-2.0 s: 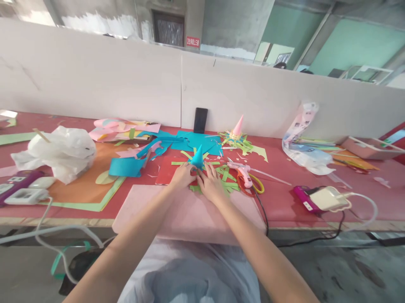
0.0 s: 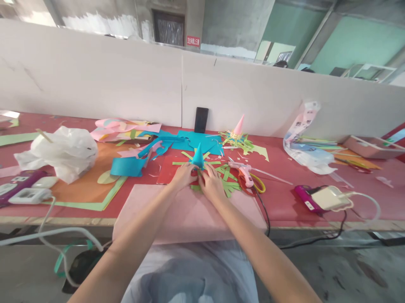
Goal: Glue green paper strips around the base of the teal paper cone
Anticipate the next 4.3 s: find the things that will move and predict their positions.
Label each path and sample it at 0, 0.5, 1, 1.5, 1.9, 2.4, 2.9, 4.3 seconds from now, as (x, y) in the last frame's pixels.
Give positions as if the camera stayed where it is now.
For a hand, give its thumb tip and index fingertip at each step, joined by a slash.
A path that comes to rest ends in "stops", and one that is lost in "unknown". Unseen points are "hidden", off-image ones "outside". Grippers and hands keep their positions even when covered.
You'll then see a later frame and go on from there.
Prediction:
teal paper cone with green strips: (198, 157) (198, 157) (198, 158) (198, 158) (198, 159) (195, 153) (194, 155) (187, 142)
left hand: (196, 176)/(199, 169) (196, 174)/(199, 169) (195, 173)/(198, 169) (194, 173)/(199, 169) (195, 157)/(197, 154) (196, 140)/(193, 143) (198, 145)/(197, 143) (182, 128)/(181, 130)
right hand: (200, 177)/(199, 171) (204, 179)/(199, 172) (206, 182)/(198, 178) (205, 187)/(196, 181) (211, 185)/(200, 175) (215, 182)/(206, 178) (220, 180)/(211, 177) (219, 159)/(215, 162)

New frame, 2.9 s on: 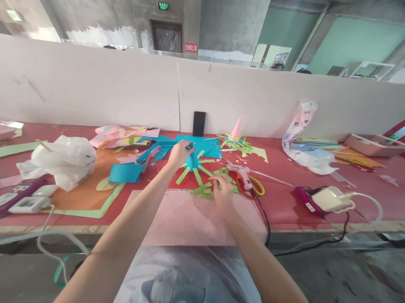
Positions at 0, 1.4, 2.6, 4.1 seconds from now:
teal paper cone with green strips: (192, 159) (184, 147) (192, 164) (194, 163)
left hand: (195, 148)/(194, 147) (178, 133)/(178, 135) (194, 155)/(195, 153) (190, 175)/(188, 171)
right hand: (218, 183)/(209, 181) (216, 162)/(213, 166) (204, 172)/(204, 173) (196, 180)/(195, 174)

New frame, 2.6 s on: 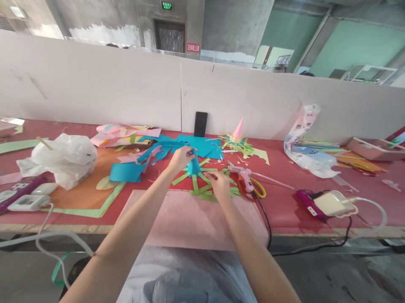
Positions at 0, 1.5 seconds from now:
left hand: (196, 155)/(197, 154) (191, 175)/(189, 172)
right hand: (205, 173)/(205, 174) (197, 181)/(196, 175)

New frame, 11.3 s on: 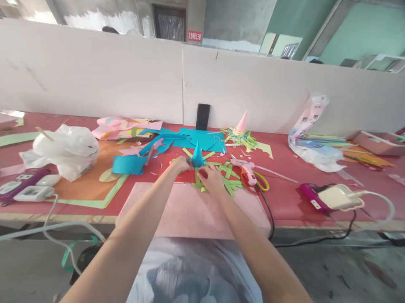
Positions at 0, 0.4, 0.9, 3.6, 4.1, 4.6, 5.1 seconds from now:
teal paper cone with green strips: (197, 157) (198, 157) (198, 156) (197, 158) (197, 162) (193, 156) (188, 150)
left hand: (194, 169)/(192, 168) (196, 168)/(192, 167) (195, 168)/(192, 168) (195, 158)/(196, 159) (198, 162)/(198, 162) (193, 152)/(195, 155) (191, 150)/(192, 150)
right hand: (200, 173)/(199, 170) (201, 171)/(201, 168) (204, 172)/(202, 170) (208, 160)/(208, 156) (197, 148)/(195, 150) (198, 149)/(197, 155) (193, 156)/(195, 166)

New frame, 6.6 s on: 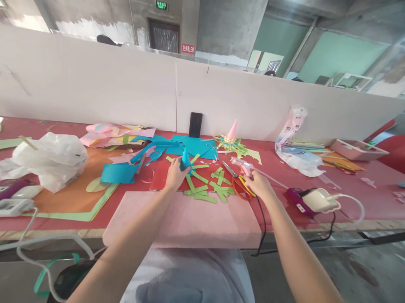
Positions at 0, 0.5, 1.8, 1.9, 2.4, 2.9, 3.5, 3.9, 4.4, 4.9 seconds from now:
teal paper cone with green strips: (185, 160) (187, 160) (190, 160) (190, 161) (192, 162) (191, 161) (177, 154) (185, 160) (186, 162) (188, 165)
left hand: (190, 166)/(186, 159) (188, 165)/(185, 157) (193, 166)/(188, 157) (194, 166)/(189, 157) (195, 168)/(191, 159) (193, 166)/(190, 158) (175, 153)/(181, 154) (176, 156)/(184, 158) unknown
right hand: (245, 177)/(248, 179) (247, 171)/(249, 175) (201, 167)/(200, 170) (200, 167)/(200, 171) (202, 167)/(202, 172) (206, 164)/(207, 168) (223, 155)/(219, 156) (206, 155)/(202, 158) (209, 150)/(205, 155) (192, 156)/(189, 165)

